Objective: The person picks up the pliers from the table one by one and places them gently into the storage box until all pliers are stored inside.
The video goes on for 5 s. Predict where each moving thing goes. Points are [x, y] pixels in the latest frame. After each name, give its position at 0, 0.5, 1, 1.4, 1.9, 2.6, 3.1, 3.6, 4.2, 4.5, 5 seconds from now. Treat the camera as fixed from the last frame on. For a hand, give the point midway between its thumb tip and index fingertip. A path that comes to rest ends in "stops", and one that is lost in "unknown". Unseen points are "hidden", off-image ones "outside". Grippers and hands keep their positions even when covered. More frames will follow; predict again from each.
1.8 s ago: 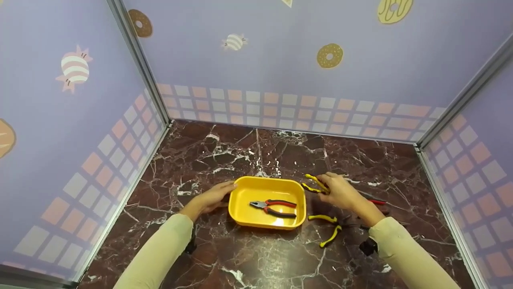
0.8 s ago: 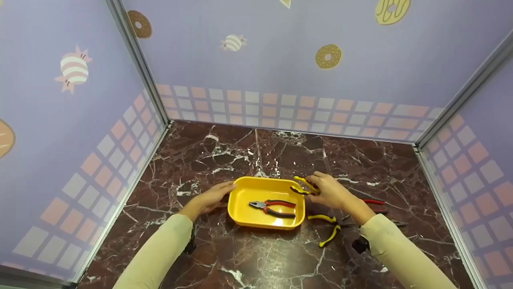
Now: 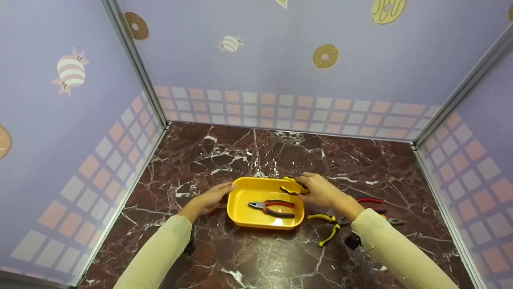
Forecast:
yellow and black needle-nose pliers: [298, 188] [292, 188] [288, 190] [284, 191] [280, 191] [278, 192] [274, 195] stops
right hand: [292, 185] [286, 186] [282, 188] [279, 189] [276, 190] [272, 190] [269, 191] stops

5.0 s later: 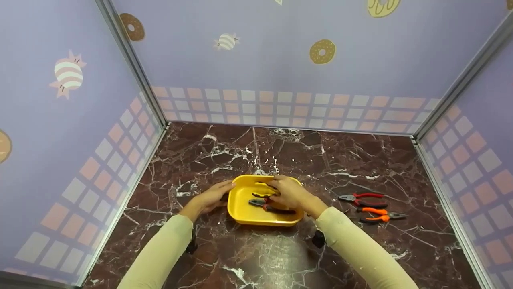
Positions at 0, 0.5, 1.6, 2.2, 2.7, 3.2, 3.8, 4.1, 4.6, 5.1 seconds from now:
right hand: [265, 189] [265, 191] [268, 193] [271, 191] [279, 193] [280, 190] [285, 191] [290, 191] [293, 193] [296, 195]

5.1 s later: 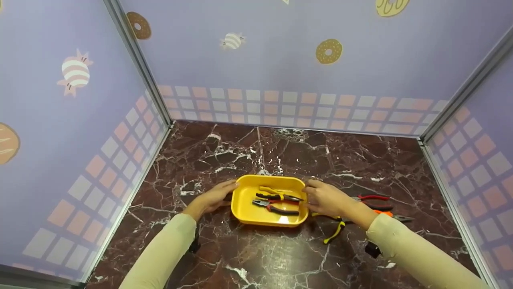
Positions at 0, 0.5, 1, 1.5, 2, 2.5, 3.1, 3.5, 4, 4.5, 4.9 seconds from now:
yellow and black wide-handled pliers: [338, 225] [338, 225] [338, 225] [338, 225] [338, 225] [327, 226] [329, 226] [327, 231] [327, 228] [328, 225] [329, 222]
right hand: [300, 196] [304, 202] [310, 209] [318, 216] [322, 222] [322, 224] [322, 222] [325, 224] [326, 223] [325, 219] [324, 213]

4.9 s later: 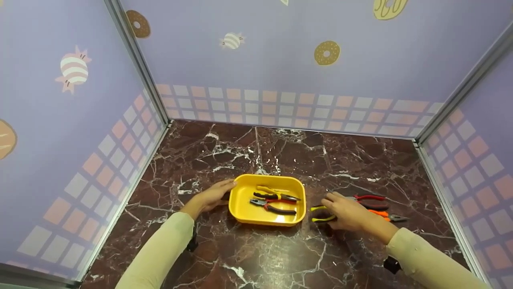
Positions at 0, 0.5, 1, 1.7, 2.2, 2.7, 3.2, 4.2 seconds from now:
yellow and black wide-handled pliers: [329, 214] [327, 207] [324, 201] [315, 195] [305, 193] [296, 193] [286, 196] [275, 201]
right hand: [321, 212] [322, 207] [316, 201] [308, 193] [300, 191] [288, 191] [280, 194] [269, 200]

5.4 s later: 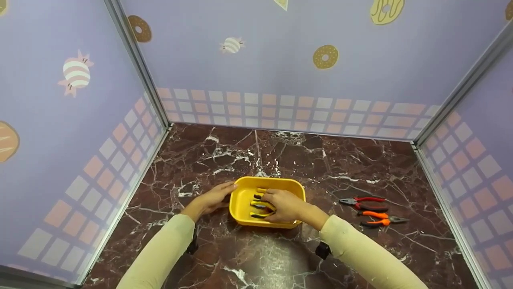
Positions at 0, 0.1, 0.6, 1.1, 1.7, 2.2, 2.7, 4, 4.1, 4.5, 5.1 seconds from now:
yellow and black wide-handled pliers: [268, 209] [268, 209] [268, 211] [268, 212] [269, 211] [272, 210] [275, 211] [279, 215] stops
right hand: [260, 207] [260, 208] [262, 209] [262, 210] [262, 207] [266, 206] [272, 204] [296, 200] [297, 199] [302, 198] [313, 197]

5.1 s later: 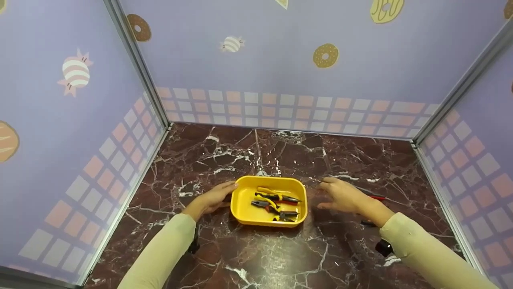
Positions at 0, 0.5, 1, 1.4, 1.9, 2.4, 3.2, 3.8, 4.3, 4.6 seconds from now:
right hand: [314, 195] [326, 193] [337, 192] [345, 192] [354, 193] [360, 194] [368, 197] stops

